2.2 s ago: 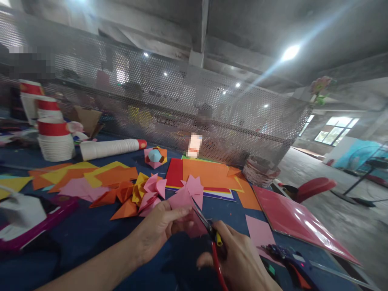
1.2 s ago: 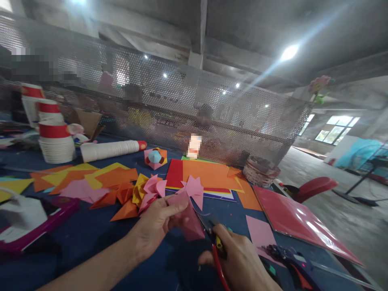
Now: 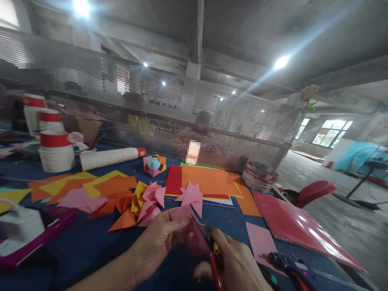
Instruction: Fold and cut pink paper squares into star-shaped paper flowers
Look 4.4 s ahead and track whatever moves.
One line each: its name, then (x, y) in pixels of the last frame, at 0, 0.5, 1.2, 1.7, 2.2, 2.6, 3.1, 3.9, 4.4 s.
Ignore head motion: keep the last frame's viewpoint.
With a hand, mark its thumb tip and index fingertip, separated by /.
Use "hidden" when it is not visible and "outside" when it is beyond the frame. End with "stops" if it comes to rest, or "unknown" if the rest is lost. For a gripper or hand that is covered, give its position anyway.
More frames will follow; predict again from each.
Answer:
red and yellow scissors: (212, 246) (213, 248) (210, 245) (206, 240) stops
left hand: (194, 216)/(197, 212) (196, 214)/(199, 212) (193, 211)/(192, 209) (194, 214)/(193, 215) (190, 220)/(189, 212) (192, 219)/(189, 213) (193, 215)/(191, 217) (189, 223)/(189, 214) (194, 219)/(192, 218)
right hand: (191, 269)/(210, 249) (195, 268)/(211, 253) (188, 274)/(211, 250) (186, 261)/(205, 236) (185, 257)/(204, 235) (185, 259)/(203, 238) (185, 265)/(204, 243) (186, 260)/(206, 237) (189, 253)/(206, 241)

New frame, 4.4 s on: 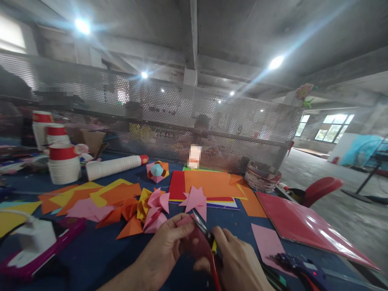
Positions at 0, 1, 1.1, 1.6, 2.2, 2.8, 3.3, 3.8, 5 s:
pink paper square: (196, 239) (197, 239) (197, 240) (198, 240) (199, 241) (200, 245) (201, 245) (204, 251) hidden
red and yellow scissors: (211, 244) (212, 249) (212, 249) (212, 247) (213, 248) (213, 248) (213, 250) (234, 232) (256, 226)
left hand: (199, 222)/(196, 222) (200, 222)/(198, 227) (200, 222)/(197, 229) (200, 224)/(195, 231) (200, 224)/(195, 230) (205, 232)/(198, 237) (206, 231)/(196, 240) (202, 225)/(199, 234) unknown
right hand: (196, 257)/(211, 244) (204, 256)/(213, 251) (204, 258)/(213, 253) (192, 276)/(214, 248) (193, 279)/(215, 250) (192, 278)/(213, 251) (197, 265)/(214, 253) (227, 231)/(232, 229) (213, 289)/(184, 275)

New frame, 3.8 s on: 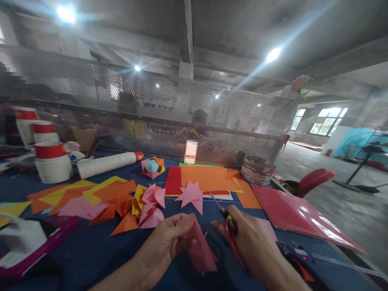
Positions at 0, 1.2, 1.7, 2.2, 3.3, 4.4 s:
pink paper square: (198, 243) hidden (177, 210) (179, 215) (179, 212) (192, 239)
red and yellow scissors: (229, 224) (252, 217) stops
right hand: (221, 222)/(227, 221) (207, 278)/(179, 267) (206, 281)/(189, 253) (210, 238)/(206, 246) (185, 261)/(175, 256) (202, 243)/(195, 215)

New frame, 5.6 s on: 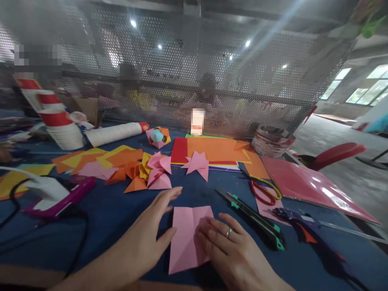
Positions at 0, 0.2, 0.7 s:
left hand: (172, 227)/(182, 193) (183, 276)/(191, 224) (173, 239)/(179, 240)
right hand: (208, 246)/(196, 235) (207, 248)/(193, 239) (207, 239)/(205, 246)

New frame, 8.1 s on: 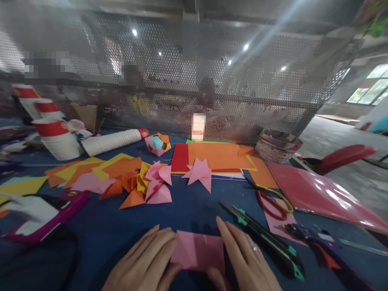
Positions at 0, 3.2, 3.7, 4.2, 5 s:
pink paper square: (198, 251) (187, 252) (188, 255) (191, 250) (190, 257)
right hand: (217, 264)/(217, 225) (204, 265)/(205, 276) (216, 261)/(213, 255) (207, 276)/(191, 273) outside/(190, 285)

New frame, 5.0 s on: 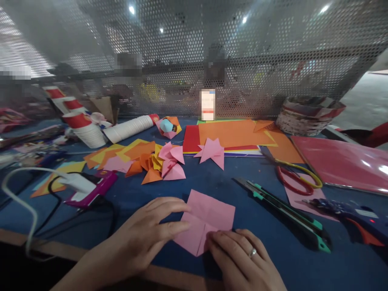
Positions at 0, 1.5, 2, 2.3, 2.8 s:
left hand: (165, 227)/(191, 226) (171, 221)/(192, 216) (178, 229)/(191, 238) (198, 227)/(198, 238) (203, 230)/(200, 233)
right hand: (228, 253)/(205, 243) (231, 252)/(207, 244) (220, 257)/(203, 251) (216, 255)/(200, 251) (218, 255)/(199, 251)

